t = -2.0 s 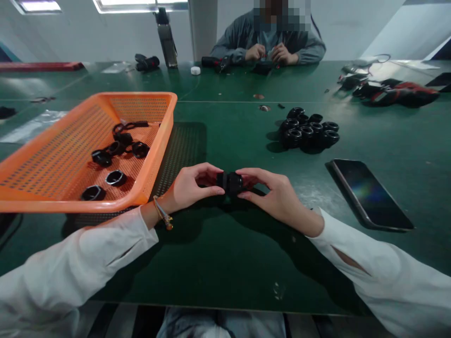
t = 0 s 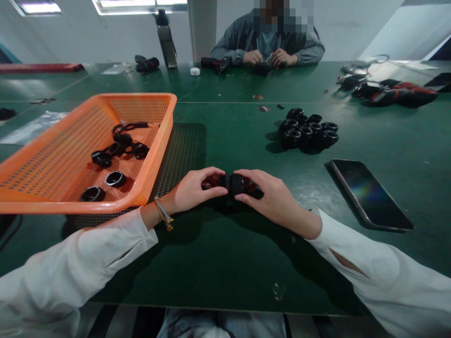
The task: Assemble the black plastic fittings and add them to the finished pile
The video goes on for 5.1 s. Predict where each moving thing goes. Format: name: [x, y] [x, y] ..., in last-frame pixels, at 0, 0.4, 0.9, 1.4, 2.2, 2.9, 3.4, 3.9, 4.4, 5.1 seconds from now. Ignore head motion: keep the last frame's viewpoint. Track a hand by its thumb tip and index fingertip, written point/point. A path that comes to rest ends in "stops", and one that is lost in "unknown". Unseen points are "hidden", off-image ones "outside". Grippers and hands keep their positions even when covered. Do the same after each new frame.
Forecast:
left hand: [229, 193]/[227, 180] [230, 199]/[226, 184] [232, 195]/[227, 184] [229, 189]/[226, 183] [228, 191]/[225, 178] [230, 182]/[225, 178] [231, 189]/[229, 179] [233, 194]/[230, 179] [233, 188]/[229, 185] [236, 200]/[234, 182]
right hand: [236, 194]/[231, 179] [233, 196]/[229, 184] [233, 193]/[227, 173] [231, 193]/[227, 176] [229, 186]/[228, 185] [232, 193]/[229, 165] [234, 189]/[229, 177] [233, 179]/[240, 193] [236, 193]/[229, 177] [233, 181]/[241, 199]

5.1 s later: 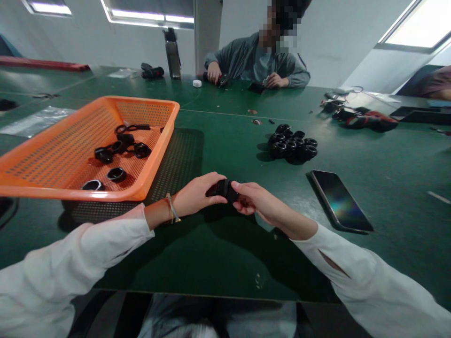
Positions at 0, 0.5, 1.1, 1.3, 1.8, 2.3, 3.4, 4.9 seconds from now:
black plastic fitting: [228, 191] [230, 186] [228, 185] [228, 187] [229, 190] [226, 186] [227, 181] [229, 185]
left hand: [227, 201]/[227, 185] [227, 191]/[221, 191] [228, 194]/[225, 188] [229, 196]/[226, 187] [228, 199]/[227, 187] [217, 165]/[220, 183] [216, 166]/[218, 186] [219, 169]/[220, 183]
right hand: [226, 183]/[232, 199] [227, 196]/[222, 178] [229, 191]/[225, 185] [229, 187]/[229, 195] [228, 184]/[234, 196] [227, 195]/[222, 178] [225, 186]/[224, 178] [228, 173]/[226, 187]

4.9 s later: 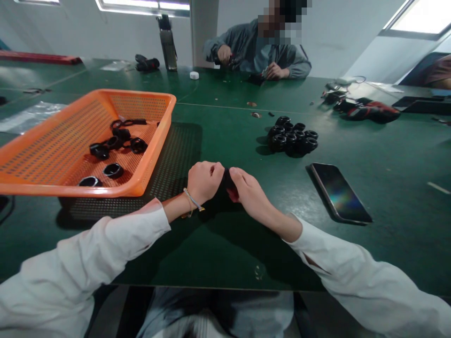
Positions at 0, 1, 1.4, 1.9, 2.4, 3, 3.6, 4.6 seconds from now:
black plastic fitting: [228, 179] [283, 145] stops
black plastic fitting: [99, 151] [99, 151] [99, 151] [103, 153] [156, 164] [230, 179] [225, 174] [227, 172]
left hand: [217, 163]/[219, 178] [240, 184]/[227, 182] unknown
right hand: [227, 168]/[225, 182] [272, 145]/[284, 136] [272, 147]/[291, 133] [273, 150]/[289, 135] [273, 151]/[286, 137] [234, 170]/[224, 169] [231, 185]/[227, 169] [233, 184]/[229, 168]

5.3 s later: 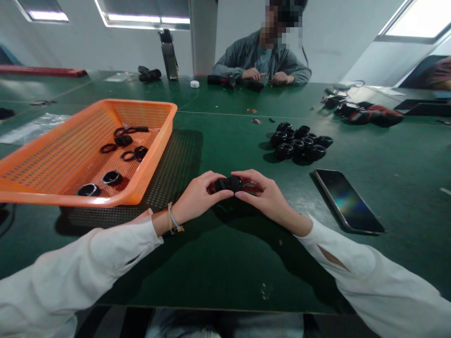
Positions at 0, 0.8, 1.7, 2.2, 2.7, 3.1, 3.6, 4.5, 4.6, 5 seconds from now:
left hand: [234, 193]/[229, 186] [227, 183]/[221, 181] stops

